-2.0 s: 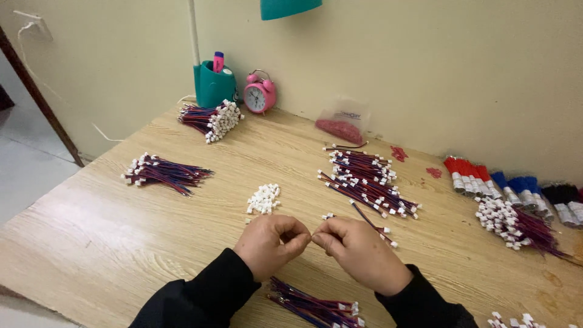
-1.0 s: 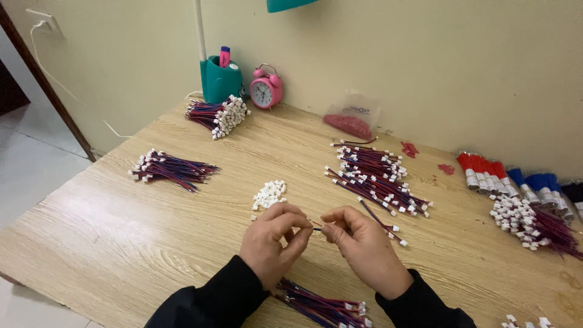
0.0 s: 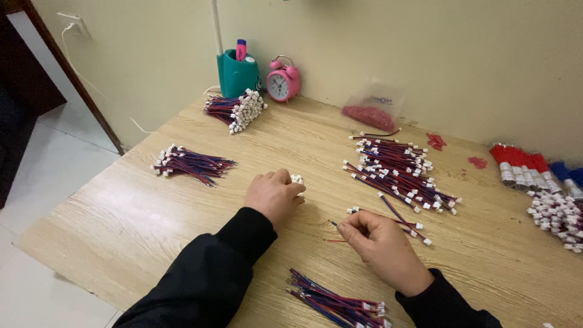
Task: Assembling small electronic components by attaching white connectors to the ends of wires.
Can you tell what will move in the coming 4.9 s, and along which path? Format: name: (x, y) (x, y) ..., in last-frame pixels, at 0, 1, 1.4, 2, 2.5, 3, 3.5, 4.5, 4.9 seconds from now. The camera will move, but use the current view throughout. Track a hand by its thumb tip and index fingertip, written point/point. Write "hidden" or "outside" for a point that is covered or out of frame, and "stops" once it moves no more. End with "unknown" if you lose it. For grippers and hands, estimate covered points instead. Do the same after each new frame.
red and blue wire pair: (337, 230) (338, 233) (337, 235) (337, 234) (335, 235) (338, 234) (338, 236) (336, 240) (332, 242)
small white connector: hidden (323, 224) (323, 228) (330, 228) (329, 228) (327, 228) (326, 231) (329, 237) (327, 239)
left hand: (302, 198)/(298, 193) (320, 225)/(321, 220) (320, 229)/(327, 222) (325, 231)/(325, 229) (326, 229)/(325, 232) (320, 230)/(325, 223) (322, 231)/(327, 222) (324, 238)/(327, 223) (323, 239)/(327, 223)
right hand: (340, 227)/(344, 236) (343, 232)/(348, 242) (341, 232)/(344, 243) (340, 232)/(344, 242) (340, 233)/(341, 241) (343, 232)/(346, 242) (342, 234)/(345, 244) (340, 239)/(349, 249) (336, 239)/(343, 250)

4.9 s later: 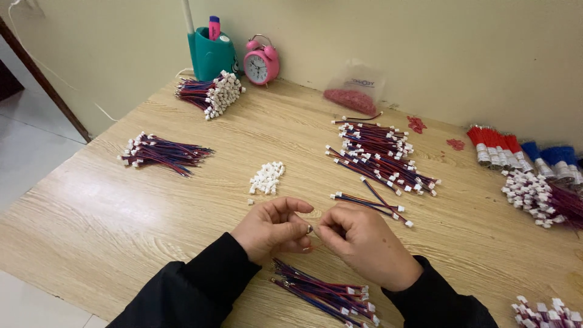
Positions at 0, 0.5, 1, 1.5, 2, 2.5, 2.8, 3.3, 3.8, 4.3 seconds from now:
red and blue wire pair: (314, 231) (313, 222) (312, 220) (314, 221) (314, 221) (312, 222) (323, 212) (371, 205) stops
small white connector: (309, 228) (305, 219) (304, 218) (305, 220) (305, 220) (306, 221) (312, 212) (344, 199) stops
left hand: (305, 227)/(309, 211) (302, 217)/(302, 203) (300, 218)/(301, 202) (301, 220)/(302, 204) (301, 222)/(303, 205) (302, 220)/(303, 205) (306, 217)/(304, 203) (327, 300)/(324, 281) (323, 293)/(319, 288) (320, 293)/(314, 289)
right hand: (318, 228)/(325, 238) (316, 230)/(318, 231) (309, 234)/(310, 232) (319, 223)/(327, 228) (320, 221)/(327, 227) (316, 222)/(321, 227) (324, 213)/(330, 214) (360, 271)/(362, 267) (362, 295)/(356, 286) (360, 295)/(359, 294)

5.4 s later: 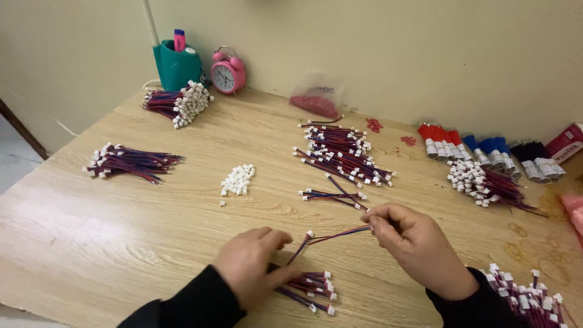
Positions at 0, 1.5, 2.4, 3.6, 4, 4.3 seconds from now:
red and blue wire pair: (341, 234) (310, 213) (291, 209) (289, 215) stops
left hand: (299, 275)/(290, 249) (278, 212)/(278, 220) (285, 212)/(285, 211) (266, 209)/(266, 209) (224, 205)/(224, 198) (231, 206)/(225, 204)
right hand: (373, 222)/(364, 224) (347, 207)/(336, 208) (296, 208)/(304, 219) (291, 215)/(292, 223) (293, 215)/(294, 222) (293, 214)/(296, 224)

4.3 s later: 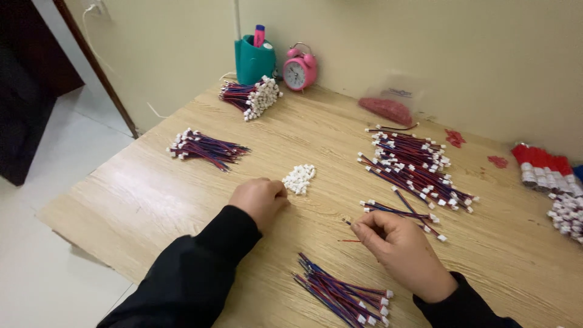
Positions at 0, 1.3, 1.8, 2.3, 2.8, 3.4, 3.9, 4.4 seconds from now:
small white connector: hidden hidden (337, 222) (338, 225) (342, 228) (344, 233) (340, 224) (338, 221)
left hand: (289, 205)/(283, 202) (340, 226)/(338, 229) (335, 221)/(336, 222) (333, 227)/(338, 217) (334, 231)/(338, 214) (337, 233)/(339, 217) (335, 226)/(337, 208) (332, 222)/(333, 206)
right hand: (354, 227)/(356, 238) (352, 232)/(358, 244) (357, 228)/(362, 242) (354, 230)/(360, 242) (354, 231)/(362, 244) (351, 235)/(362, 244) (351, 230)/(348, 235) (345, 237)/(340, 235)

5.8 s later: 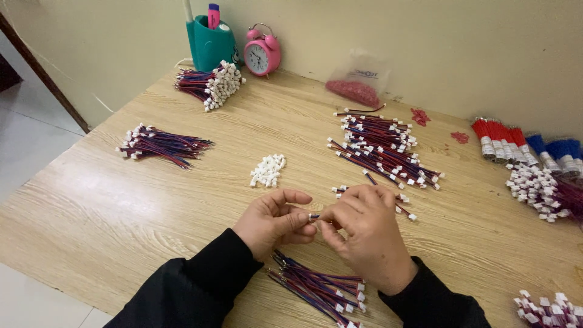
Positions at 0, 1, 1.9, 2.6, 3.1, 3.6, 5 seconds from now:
red and blue wire pair: (316, 217) (373, 199) (373, 199) hidden hidden hidden hidden
small white connector: (311, 216) (337, 196) (342, 200) hidden hidden hidden hidden
red and blue wire pair: hidden (332, 275) (358, 244) (327, 227) (323, 223) (323, 216) (321, 220)
left hand: (306, 217)/(307, 201) (333, 205)/(343, 184) (341, 242)/(340, 246) (320, 228)/(319, 235) (315, 223)/(315, 222) (311, 214)/(314, 219) (311, 217)/(315, 217)
right hand: (319, 220)/(324, 222) (368, 279)/(359, 266) (375, 254)/(376, 249) (328, 234)/(330, 239) (330, 229)/(334, 238) (329, 223)/(333, 235) (325, 225)/(322, 227)

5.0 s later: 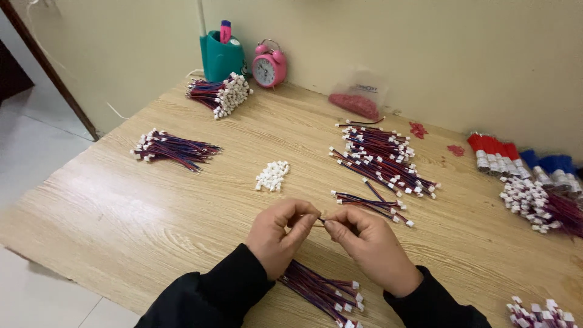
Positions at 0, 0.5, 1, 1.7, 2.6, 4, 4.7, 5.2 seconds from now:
red and blue wire pair: (322, 220) (321, 228) stops
small white connector: hidden hidden hidden hidden (307, 217) (313, 222) stops
left hand: (313, 216)/(316, 216) (315, 223)/(313, 226) (265, 187)/(257, 178) (269, 192)/(261, 193) (304, 211)/(312, 216) (308, 216)/(316, 221) stops
right hand: (326, 224)/(323, 226) (328, 229)/(331, 240) (324, 229)/(332, 241) (328, 228)/(331, 238) (330, 226)/(331, 236) (328, 227)/(332, 232) (332, 232)/(334, 240) (330, 230)/(332, 240)

